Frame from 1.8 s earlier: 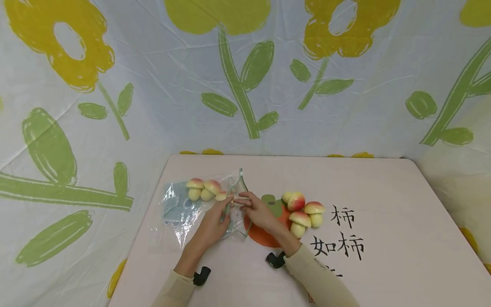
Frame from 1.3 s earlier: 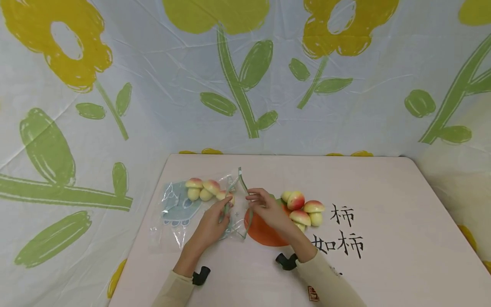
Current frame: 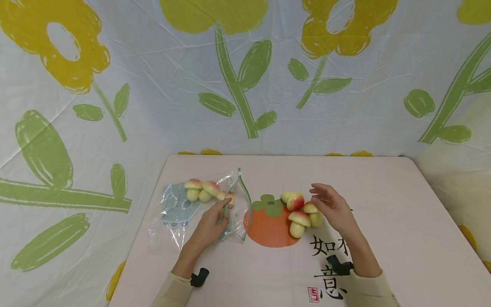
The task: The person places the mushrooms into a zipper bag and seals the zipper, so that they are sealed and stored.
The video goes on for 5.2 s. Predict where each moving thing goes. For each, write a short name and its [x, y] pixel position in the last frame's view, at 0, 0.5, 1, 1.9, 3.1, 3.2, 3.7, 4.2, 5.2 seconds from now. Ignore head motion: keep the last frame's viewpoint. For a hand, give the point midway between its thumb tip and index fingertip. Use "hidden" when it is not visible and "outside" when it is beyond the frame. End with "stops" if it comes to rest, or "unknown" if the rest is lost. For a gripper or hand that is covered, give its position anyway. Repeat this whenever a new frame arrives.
yellow toy mushroom with red cap: [313, 213] [313, 213] [313, 213] [314, 213] [309, 198] [306, 196] [277, 189] [255, 191] [240, 199]
right hand: [314, 193] [320, 200] [319, 205] [320, 207] [316, 192] [312, 190] [284, 185] [260, 188] [244, 195]

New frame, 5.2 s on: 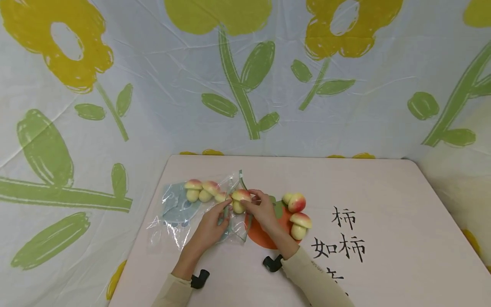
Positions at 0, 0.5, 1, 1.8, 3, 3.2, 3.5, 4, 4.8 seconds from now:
yellow toy mushroom with red cap: [241, 200] [233, 198] [227, 195] stops
right hand: [245, 196] [248, 198] [242, 201] [252, 200] [275, 196] [285, 196] [298, 195] [308, 207] [301, 216]

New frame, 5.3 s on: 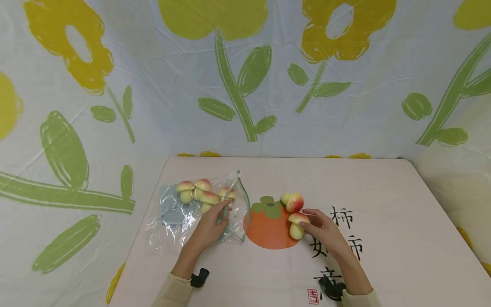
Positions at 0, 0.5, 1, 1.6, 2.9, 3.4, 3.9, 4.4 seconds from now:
yellow toy mushroom with red cap: [298, 225] [296, 225] [288, 223] [263, 206] [238, 202] [229, 205] [219, 202] [219, 202]
right hand: [302, 218] [303, 218] [294, 216] [267, 199] [245, 199] [243, 201] [243, 202] [264, 196]

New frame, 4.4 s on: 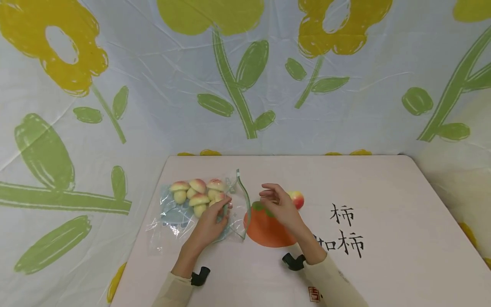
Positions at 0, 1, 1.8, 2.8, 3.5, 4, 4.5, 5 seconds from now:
yellow toy mushroom with red cap: [295, 200] [295, 200] [292, 199] [292, 199] [276, 195] [256, 194] [242, 197] [237, 197]
right hand: [262, 193] [300, 192] [298, 195] [297, 197] [281, 192] [260, 191] [245, 194] [242, 195]

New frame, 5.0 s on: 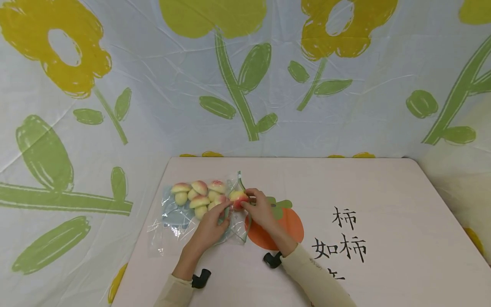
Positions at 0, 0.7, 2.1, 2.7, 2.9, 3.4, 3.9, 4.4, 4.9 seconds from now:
yellow toy mushroom with red cap: [239, 200] [230, 199] [222, 203] stops
left hand: [232, 212] [231, 211] [233, 213] [237, 209] [238, 210] [246, 214] [248, 216] [237, 185] [238, 166]
right hand: [243, 198] [242, 199] [248, 201] [263, 196] [265, 196] [269, 195] [268, 196] [266, 192] [257, 183]

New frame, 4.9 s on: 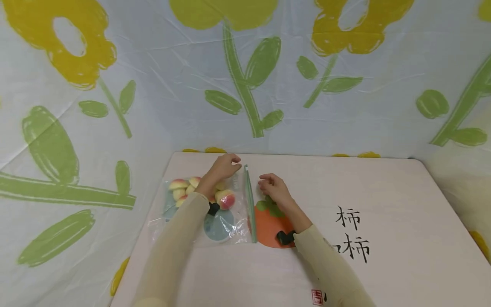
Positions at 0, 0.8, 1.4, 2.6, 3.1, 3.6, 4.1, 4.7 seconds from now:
right hand: [261, 180] [248, 170] [246, 170] [247, 177] [249, 180] [249, 186] [250, 190] [251, 196]

